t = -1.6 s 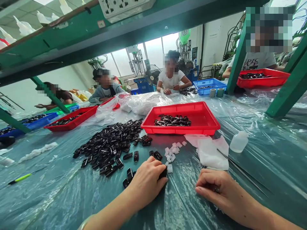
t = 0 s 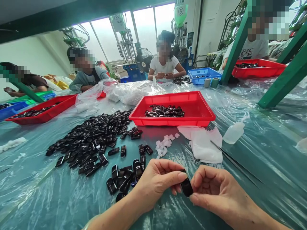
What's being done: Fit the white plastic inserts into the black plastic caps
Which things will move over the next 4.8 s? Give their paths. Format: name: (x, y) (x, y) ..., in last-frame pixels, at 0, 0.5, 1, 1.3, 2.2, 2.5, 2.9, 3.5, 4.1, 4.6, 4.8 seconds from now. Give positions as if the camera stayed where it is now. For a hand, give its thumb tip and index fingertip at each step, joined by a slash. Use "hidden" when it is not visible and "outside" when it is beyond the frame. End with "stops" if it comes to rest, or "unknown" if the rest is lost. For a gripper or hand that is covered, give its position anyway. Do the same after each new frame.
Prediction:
black plastic cap: (186, 186) (180, 178) (182, 178) (188, 187) (193, 196) (193, 196) (193, 198) (194, 200) (196, 202) stops
translucent white squeeze bottle: (234, 133) (234, 133) (219, 146) (211, 153) (203, 174) (204, 175) (205, 180) stops
left hand: (188, 174)/(185, 174) (187, 171)/(184, 180) (193, 187)/(187, 183) (199, 200)/(195, 195) (200, 209)/(193, 214) (201, 209)/(197, 212) (200, 214)/(195, 216) (203, 215)/(195, 217) (204, 218)/(198, 222) stops
right hand: (190, 197)/(197, 191) (216, 145)/(230, 127) unknown

